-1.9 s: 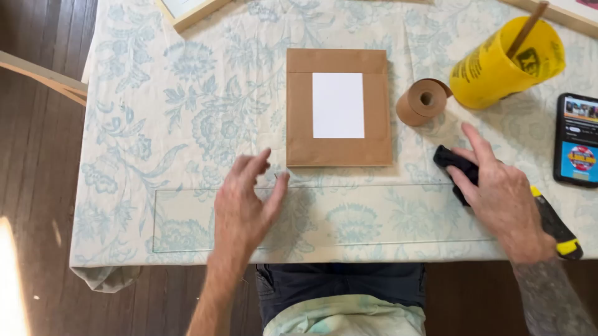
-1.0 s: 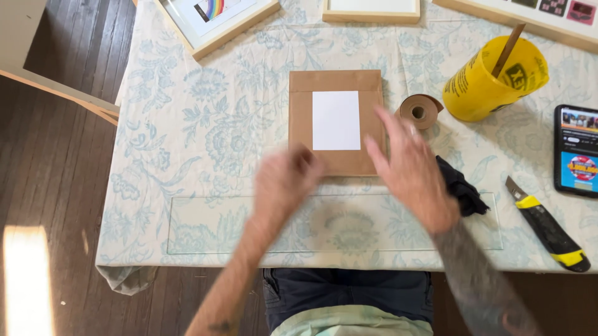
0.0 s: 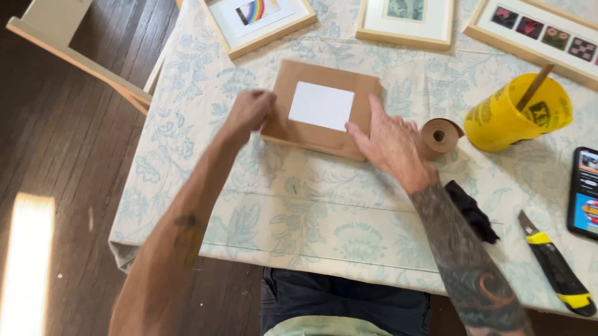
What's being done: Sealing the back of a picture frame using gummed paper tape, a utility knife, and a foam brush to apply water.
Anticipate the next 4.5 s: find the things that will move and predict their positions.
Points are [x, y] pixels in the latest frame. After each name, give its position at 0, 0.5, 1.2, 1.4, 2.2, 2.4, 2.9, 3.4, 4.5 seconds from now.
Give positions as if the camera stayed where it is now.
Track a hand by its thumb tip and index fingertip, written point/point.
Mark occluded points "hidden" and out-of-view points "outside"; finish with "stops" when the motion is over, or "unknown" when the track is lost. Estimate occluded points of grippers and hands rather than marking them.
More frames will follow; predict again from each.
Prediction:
wooden frame with black print and brown-taped back: [321, 107] [314, 117] [318, 122] stops
black cloth: [472, 212] [472, 212] [440, 198] [394, 169] [302, 96] [295, 95] [303, 96] [307, 94] [363, 102]
left hand: [270, 98]/[273, 108] [266, 93]/[258, 100] [266, 102]/[274, 93] [270, 102]/[272, 91] [271, 108]/[268, 95] stops
right hand: [349, 127]/[371, 97] [352, 134]/[369, 109] [427, 181]/[427, 168] [378, 165]/[387, 152] [296, 93]/[285, 90] [289, 91]/[277, 91] [293, 91]/[285, 94] [297, 90]/[289, 90] [358, 95]/[345, 92]

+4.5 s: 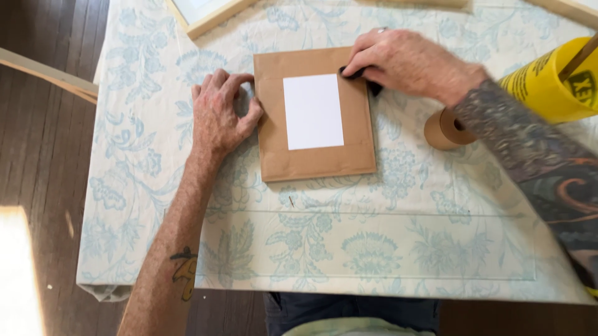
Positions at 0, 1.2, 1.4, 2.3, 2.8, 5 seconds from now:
wooden frame with black print and brown-taped back: [314, 113] [314, 113] [314, 113] [337, 135] [386, 155] hidden
black cloth: [364, 78] [414, 77] [449, 76] stops
left hand: [257, 103]/[253, 82] [235, 92]/[243, 87] [266, 108]/[261, 110] [211, 170]/[230, 127] [291, 177]/[295, 143] [150, 4]/[156, 12]
right hand: [363, 74]/[346, 72] [420, 70]/[418, 56] [367, 113]/[382, 81] [477, 188]/[461, 117] [476, 215]/[463, 160] unknown

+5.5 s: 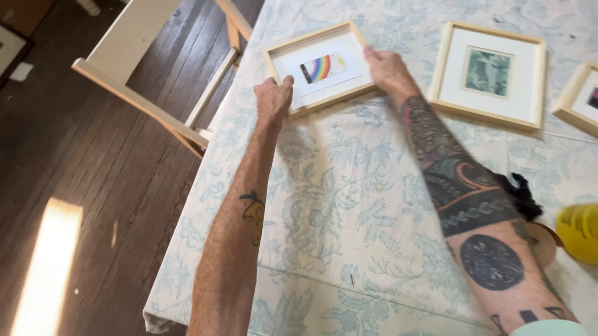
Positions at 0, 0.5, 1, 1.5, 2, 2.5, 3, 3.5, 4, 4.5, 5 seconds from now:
black cloth: [520, 195] [520, 195] [520, 195] [520, 195] [520, 195] [520, 195] [516, 154] [506, 160] stops
wooden frame with rainbow picture and white back: [320, 68] [406, 78] [417, 244] [405, 236] [412, 240] [420, 241] [410, 236] stops
roll of brown gummed paper tape: [542, 245] [542, 245] [542, 245] [542, 245] [542, 245] [542, 245] [542, 245] [535, 243] [594, 307] outside [473, 318]
left hand: [287, 77]/[277, 88] [275, 93]/[299, 63] [337, 254]/[342, 212] [342, 237]/[343, 209] [376, 241]/[352, 213] [427, 222]/[414, 184] [496, 158]/[501, 146] [519, 266]/[533, 216] [584, 322]/[581, 256] [502, 298]/[493, 264] [384, 261]/[381, 250]
right hand: [364, 47]/[363, 70] [551, 120]/[493, 92] [524, 280]/[509, 240] [486, 248]/[473, 224] [478, 281]/[484, 245] [523, 320]/[525, 291] outside outside [529, 333]/[597, 302] outside/[526, 299] [446, 329]/[473, 279]

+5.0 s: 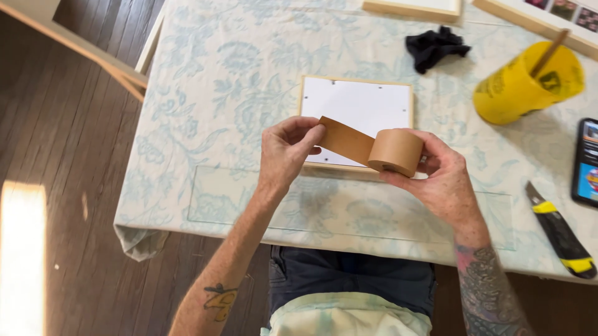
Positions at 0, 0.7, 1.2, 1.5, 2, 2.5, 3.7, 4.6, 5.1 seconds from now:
wooden frame with rainbow picture and white back: [356, 123] [356, 123] [356, 123] [356, 123] [356, 123] [356, 123] [356, 123] [339, 89] [336, 106]
roll of brown gummed paper tape: [396, 152] [364, 146] [361, 146] [362, 145] [451, 166] [398, 156] [427, 113] [363, 128] [383, 148]
left hand: [326, 128]/[323, 122] [303, 148]/[302, 146] [301, 150]/[296, 147] [299, 154]/[295, 146] [330, 111]/[332, 91] [375, 177]/[382, 119] [387, 204]/[372, 174] [322, 67]/[296, 61] [322, 68]/[317, 50]
right hand: [382, 178]/[401, 132] [363, 170]/[365, 131] [362, 170]/[363, 134] [363, 170]/[366, 134] [437, 190]/[453, 150] [391, 178]/[395, 137] [418, 141]/[426, 96] [360, 164]/[352, 118] [375, 182]/[378, 135]

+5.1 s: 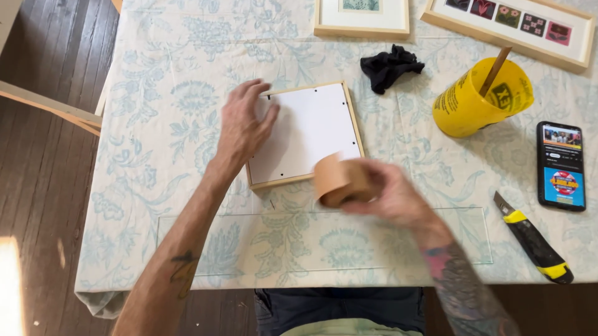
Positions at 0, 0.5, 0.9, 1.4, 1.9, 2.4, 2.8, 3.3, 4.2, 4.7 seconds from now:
wooden frame with rainbow picture and white back: [299, 133] [305, 135] [320, 146] stops
roll of brown gummed paper tape: [344, 182] [372, 139] [392, 167] [372, 175] [301, 171] [305, 172] [314, 171] [319, 171] [314, 168] [314, 169]
left hand: [277, 101]/[271, 82] [261, 113]/[241, 93] [259, 148]/[263, 128] [256, 173]/[258, 149] [264, 198]/[260, 172] [263, 197]/[269, 188] [269, 205]/[275, 189] [291, 217]/[276, 189] [262, 190]/[265, 164] [265, 191]/[270, 184]
right hand: [342, 216]/[340, 167] [360, 167]/[369, 132] [385, 194]/[388, 159] [370, 201]/[376, 157] [306, 194]/[301, 154] [317, 194]/[309, 154] [324, 191]/[318, 153] [324, 191]/[319, 154] [322, 192]/[316, 151] [319, 192]/[314, 152]

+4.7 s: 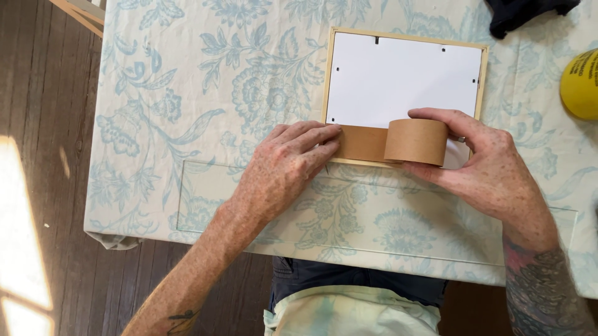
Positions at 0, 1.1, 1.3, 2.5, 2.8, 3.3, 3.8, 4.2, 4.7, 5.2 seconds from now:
roll of brown gummed paper tape: [416, 142] [419, 143] [439, 149] [554, 160] [546, 161] [544, 161] [551, 160] stops
left hand: [329, 155]/[335, 146] [325, 157]/[338, 145] [327, 159]/[341, 143] [317, 158]/[347, 143] [318, 157]/[346, 142] [316, 158]/[343, 142] [323, 162]/[342, 141] [341, 152]/[344, 148] [352, 156]/[368, 137] [421, 159]/[453, 155]
right hand: [405, 171]/[409, 115] [412, 174]/[417, 121] [438, 179]/[443, 127] [540, 189]/[547, 140] [535, 186]/[543, 141] [534, 188]/[541, 140] [449, 174]/[447, 144] [416, 163]/[412, 148] [467, 162]/[466, 154] [475, 166]/[480, 148]

